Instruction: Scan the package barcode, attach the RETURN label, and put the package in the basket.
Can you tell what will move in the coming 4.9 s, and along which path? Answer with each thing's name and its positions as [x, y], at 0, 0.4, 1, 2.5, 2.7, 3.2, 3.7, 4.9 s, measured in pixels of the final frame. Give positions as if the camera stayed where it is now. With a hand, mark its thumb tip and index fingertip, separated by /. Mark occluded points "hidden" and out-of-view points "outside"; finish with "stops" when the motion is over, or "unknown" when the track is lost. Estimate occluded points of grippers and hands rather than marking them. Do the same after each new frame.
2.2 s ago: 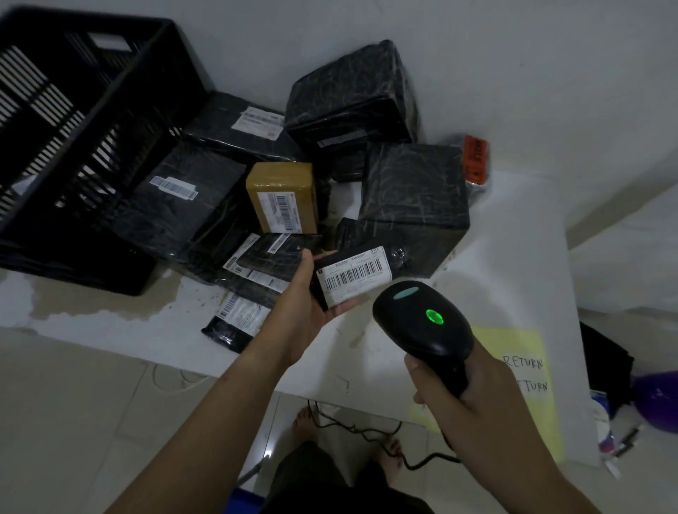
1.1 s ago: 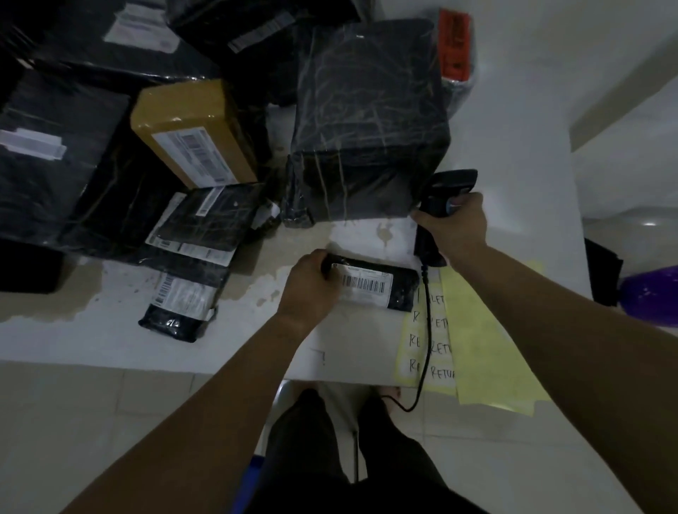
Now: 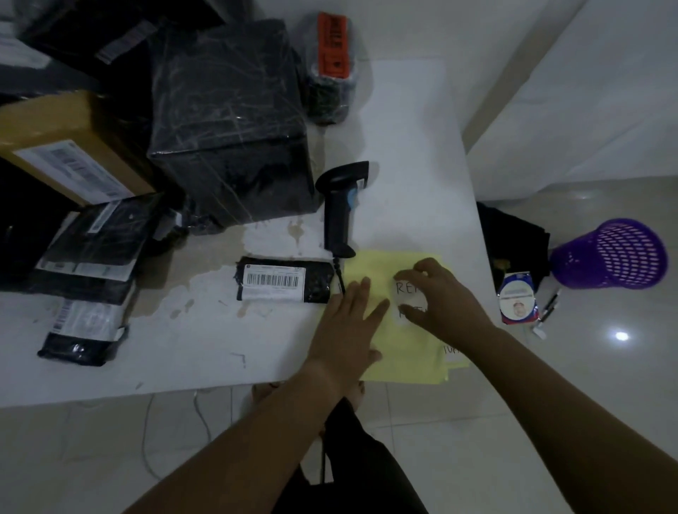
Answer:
white RETURN label: [408, 287] [408, 287] [408, 287] [402, 286] [407, 286] [408, 285] [445, 269] [277, 302]
left hand: [382, 346]/[387, 291] [385, 345]/[374, 280] [386, 344]/[376, 280] [386, 346]/[374, 281] [385, 345]/[374, 281] [385, 346]/[375, 281] [386, 346]/[374, 281] [222, 287]/[237, 255]
right hand: [402, 311]/[398, 278] [400, 310]/[397, 277] [400, 303]/[396, 278] [407, 282]/[405, 276] [407, 280]/[408, 276] [402, 284]/[401, 276] [446, 253]/[442, 257] [300, 296]/[313, 260]

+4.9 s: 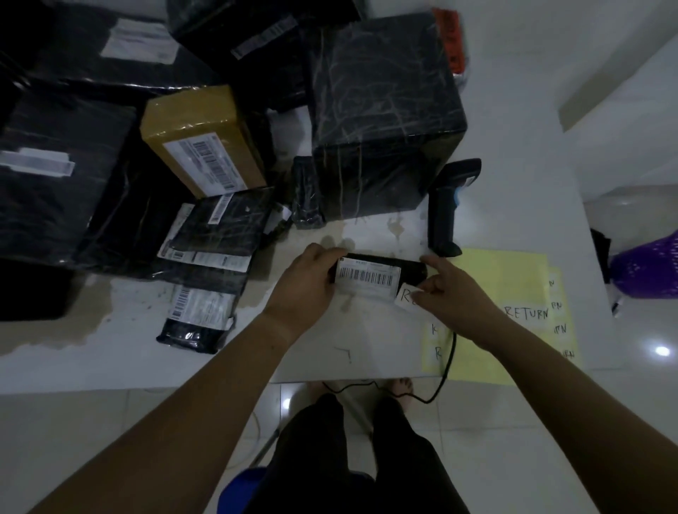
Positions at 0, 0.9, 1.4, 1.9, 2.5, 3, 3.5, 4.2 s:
small flat black package: [376, 276] [363, 291] [363, 293] [368, 283] [373, 291] [373, 293] [373, 290] [384, 290]
white RETURN label: [411, 298] [402, 315] [375, 298] [384, 285] [378, 280] [369, 291] [373, 288] [380, 289]
left hand: [328, 282]/[343, 250] [343, 283]/[353, 269] [338, 274]/[346, 268] [366, 309]/[352, 326] [345, 298]/[337, 278] [343, 306]/[336, 292] [347, 308]/[336, 276] [362, 315]/[365, 281]
right hand: [410, 294]/[418, 258] [407, 316]/[401, 310] [375, 287]/[367, 288] [391, 277]/[394, 266] [382, 272]/[380, 258] [372, 285]/[364, 269] [383, 286]/[380, 268] [384, 338]/[396, 285]

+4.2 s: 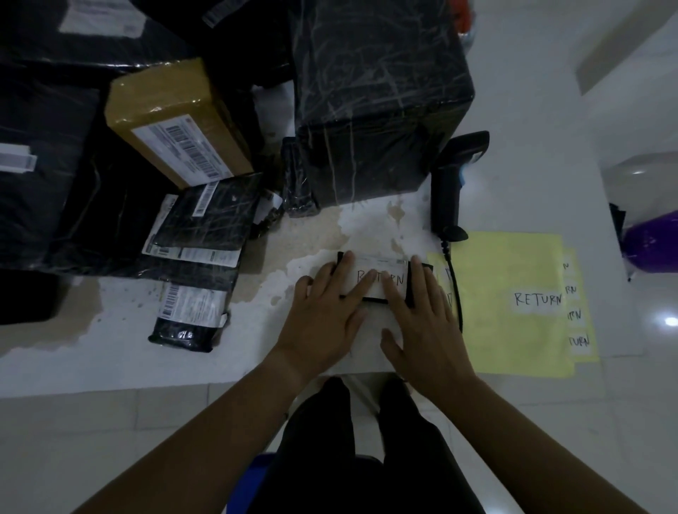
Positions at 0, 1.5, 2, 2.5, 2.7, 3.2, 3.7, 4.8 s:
small flat black package: [383, 279] outside outside outside outside outside hidden hidden
white RETURN label: [379, 278] outside outside outside outside outside hidden hidden
large black wrapped box: [379, 93] [379, 93] [379, 93] [379, 93] [379, 93] [379, 93] [379, 93] [385, 76]
left hand: [361, 307]/[364, 270] outside outside outside outside outside [101, 171]/[100, 121] [360, 103]/[325, 87]
right hand: [384, 330]/[397, 273] outside outside outside outside outside [400, 59]/outside [468, 99]/[455, 121]

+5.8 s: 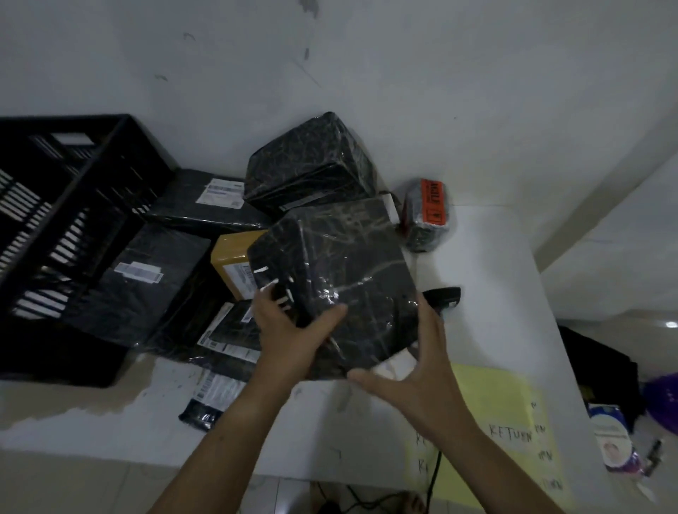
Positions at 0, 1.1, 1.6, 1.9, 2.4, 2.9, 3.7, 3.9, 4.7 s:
black barcode scanner: [440, 301] [499, 314] [483, 339] [475, 344] [474, 418] [497, 422] [483, 318] [464, 307] [454, 316]
large black wrapped box: [337, 284] [369, 325] [380, 316] [371, 323] [367, 322] [364, 321] [365, 333] [370, 353] [372, 367]
left hand: [348, 308]/[289, 274] [315, 281]/[333, 288] [320, 282]/[310, 265] [333, 298]/[299, 259] [310, 297]/[292, 267] [310, 294]/[295, 267] [312, 297]/[325, 305] [320, 305]/[340, 317] [332, 326]/[347, 339]
right hand: [356, 363]/[415, 289] [466, 324]/[473, 322] [445, 344]/[458, 337] [445, 348]/[453, 340] [446, 424]/[430, 417] [483, 437]/[437, 416] [460, 328]/[476, 316] [445, 318]/[450, 318] [531, 422]/[530, 396]

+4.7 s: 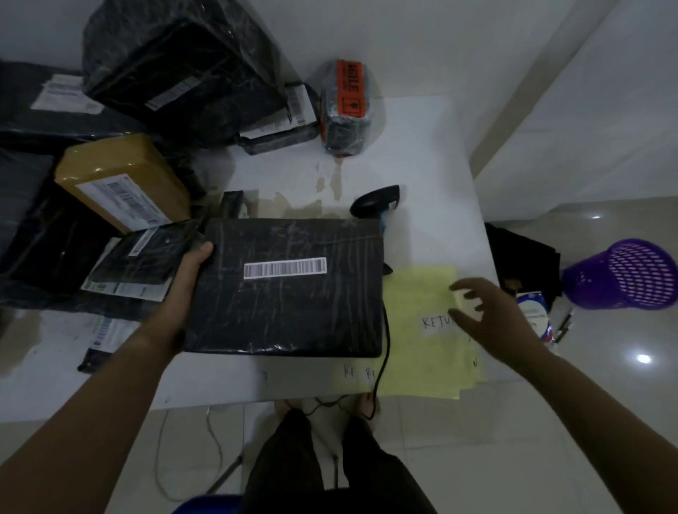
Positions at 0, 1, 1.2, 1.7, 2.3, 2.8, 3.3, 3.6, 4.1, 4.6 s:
white RETURN label: [440, 322] [440, 322] [440, 322] [440, 322] [440, 322] [429, 325] [429, 327] [477, 301] [471, 317] [267, 339]
left hand: [218, 246]/[247, 260] [412, 387]/[411, 336] [415, 385]/[412, 336] [410, 380]/[413, 334] [409, 378]/[413, 335] [408, 380]/[413, 335] [408, 381]/[413, 337] [409, 377]/[413, 335] [450, 350]/[421, 351] [264, 321]/[276, 328]
right hand: [450, 316]/[451, 293] [436, 350]/[424, 315] [434, 349]/[425, 319] [433, 347]/[420, 311] [430, 338]/[418, 309] [427, 318]/[425, 317] [432, 316]/[424, 311] [493, 280]/[480, 278] [492, 271]/[475, 280] [261, 300]/[258, 270]

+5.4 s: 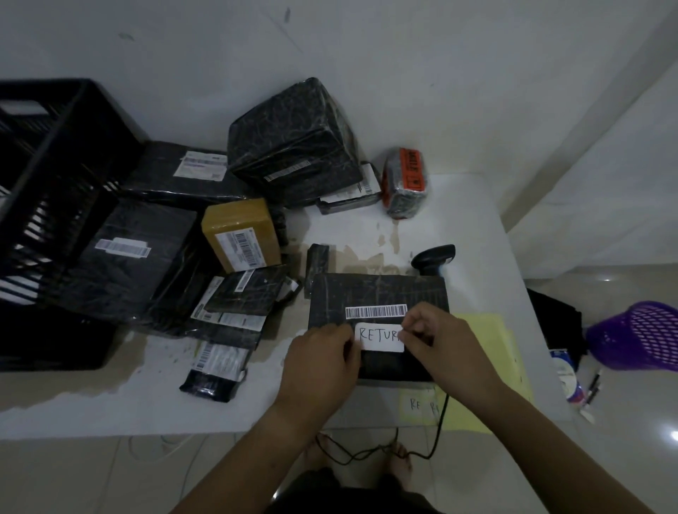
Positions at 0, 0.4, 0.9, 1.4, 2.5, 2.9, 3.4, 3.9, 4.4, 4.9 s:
white RETURN label: [379, 337] [378, 339] [380, 339] [376, 339] outside outside outside outside stops
large black wrapped box: [377, 323] [377, 323] [377, 323] [379, 326] outside outside outside outside stops
black plastic basket: [48, 212] [48, 212] [48, 212] [48, 212] [48, 212] [39, 274] [56, 255] [67, 254] [28, 244] [28, 244]
left hand: [356, 338]/[347, 356] [352, 347]/[346, 339] [361, 377]/[357, 334] [334, 347]/[312, 304] outside outside outside outside outside [246, 265]/[255, 246]
right hand: [400, 335]/[405, 332] [395, 339]/[403, 334] [393, 364]/[404, 336] [412, 362]/[441, 315] outside/[7, 118] outside outside/[32, 148] outside/[39, 129] outside/[3, 97] [349, 237]/[372, 188]

